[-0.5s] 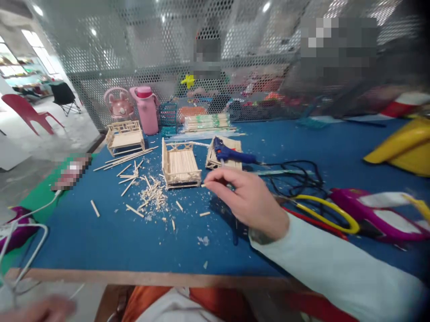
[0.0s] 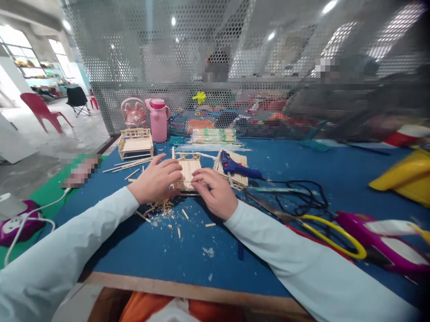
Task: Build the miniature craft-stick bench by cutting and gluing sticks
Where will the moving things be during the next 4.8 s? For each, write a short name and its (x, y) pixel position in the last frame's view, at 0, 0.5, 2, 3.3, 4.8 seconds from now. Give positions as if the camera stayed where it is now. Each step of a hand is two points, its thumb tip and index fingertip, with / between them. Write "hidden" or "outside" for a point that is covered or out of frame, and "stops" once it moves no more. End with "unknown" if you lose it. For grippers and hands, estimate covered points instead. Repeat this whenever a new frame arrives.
short wooden stick piece: (229, 172) (250, 142) hidden (191, 181) hidden
left hand: (181, 190)/(181, 178) (178, 186)/(183, 163) (189, 185)/(188, 185) (187, 186)/(185, 184) (192, 187)/(192, 190)
right hand: (192, 183)/(190, 186) (250, 151)/(246, 152) (189, 181)/(187, 183) (188, 181)/(193, 170) (199, 178)/(201, 155)

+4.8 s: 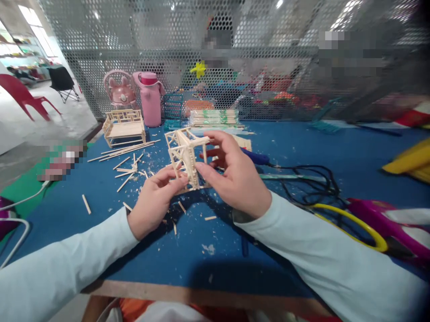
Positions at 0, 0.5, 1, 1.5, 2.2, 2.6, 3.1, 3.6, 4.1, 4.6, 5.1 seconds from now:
miniature craft-stick bench: (187, 159) (195, 162) (193, 163) (189, 162) (186, 162) (186, 164) (192, 164) (196, 165) (196, 169) (195, 158) (187, 162)
left hand: (190, 177)/(190, 180) (193, 172)/(197, 169) (194, 175)/(201, 174) (194, 175)/(201, 176) (194, 178)/(197, 176) (193, 176)/(195, 180) (197, 181)/(202, 181) (193, 181)/(202, 178) (190, 176)/(199, 178) (186, 156)/(192, 162) (181, 169)/(182, 174)
right hand: (198, 165)/(201, 137) (205, 177)/(195, 174) (199, 176)/(185, 174) (199, 178)/(183, 176) (201, 181)/(182, 176) (206, 177)/(190, 168) (194, 179)/(192, 179) (196, 182)/(187, 181) (203, 172)/(190, 166) (214, 152)/(214, 141) (210, 174)/(210, 160)

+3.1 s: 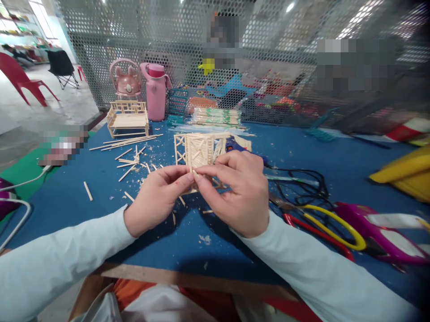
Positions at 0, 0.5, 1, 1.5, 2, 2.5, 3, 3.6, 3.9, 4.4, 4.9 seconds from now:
short wooden stick piece: hidden hidden hidden hidden hidden (202, 169) hidden hidden hidden (192, 192) hidden
left hand: (202, 174)/(206, 175) (198, 174)/(206, 172) (195, 169)/(203, 172) (193, 149)/(196, 156) (184, 163)/(184, 168) (196, 163)/(191, 171) (200, 160)/(195, 168) (179, 148)/(177, 147) (189, 194)/(183, 210) (175, 176)/(170, 189) (170, 175)/(170, 179)
right hand: (199, 172)/(196, 173) (200, 175)/(191, 174) (209, 165)/(197, 159) (220, 148)/(220, 138) (211, 170)/(213, 156) (198, 169)/(199, 170) (201, 166)/(197, 169) (197, 180)/(195, 183) (191, 195)/(189, 196) (197, 192)/(196, 195) (197, 166)/(195, 166)

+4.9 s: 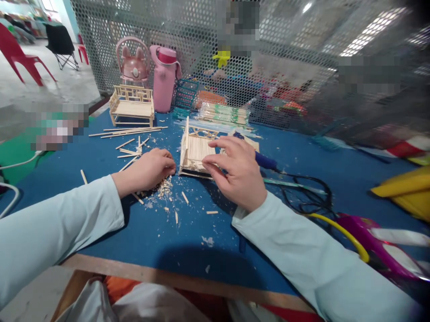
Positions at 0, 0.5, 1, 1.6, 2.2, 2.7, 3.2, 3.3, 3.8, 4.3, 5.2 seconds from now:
left hand: (174, 170)/(172, 174) (189, 168)/(189, 138) (197, 168)/(195, 170) (194, 179)/(192, 186) (217, 177)/(197, 184) (193, 166)/(187, 176) (187, 163)/(191, 165) (179, 165)/(180, 162) (175, 165)/(183, 116) (181, 166)/(196, 121) (183, 164)/(201, 125)
right hand: (206, 163)/(203, 163) (203, 164)/(199, 166) (209, 166)/(208, 169) (207, 175)/(200, 154) (209, 172)/(202, 173) (209, 168)/(207, 173) (194, 165)/(194, 167) (192, 165)/(192, 167) (188, 162)/(192, 163) (188, 165)/(192, 165) (189, 163)/(199, 147)

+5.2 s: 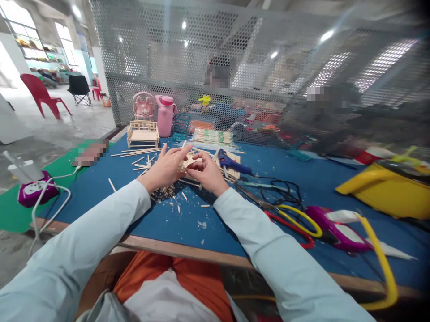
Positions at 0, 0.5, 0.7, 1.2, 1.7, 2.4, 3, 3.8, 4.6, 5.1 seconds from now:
left hand: (183, 173)/(193, 145) (182, 172)/(194, 146) (183, 173)/(193, 146) (183, 174)/(193, 146) (184, 173)/(192, 146) (184, 173)/(192, 146) (184, 173)/(193, 147) (166, 167)/(178, 138) (181, 175)/(175, 173) (182, 174)/(175, 172)

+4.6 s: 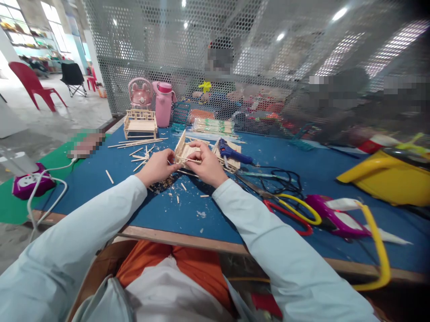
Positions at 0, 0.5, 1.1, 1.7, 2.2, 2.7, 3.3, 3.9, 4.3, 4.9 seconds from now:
miniature craft-stick bench: (190, 155) (190, 155) (191, 153) (191, 155) (191, 155) (191, 155) (191, 155) (193, 155) (198, 151) (192, 154)
left hand: (181, 166)/(174, 163) (182, 164)/(174, 163) (180, 165)/(175, 164) (162, 160)/(162, 157) (165, 163)/(164, 163) (164, 164)/(162, 165) (173, 168)/(173, 162) (181, 157)/(178, 162) (188, 148)/(185, 147) unknown
right hand: (186, 163)/(188, 148) (186, 161)/(189, 147) (184, 180)/(184, 183) (202, 186)/(203, 191) (192, 196)/(198, 198) (188, 200)/(190, 198) (195, 168)/(195, 169) (193, 156)/(193, 159) (198, 140)/(200, 143) (190, 146)/(192, 147)

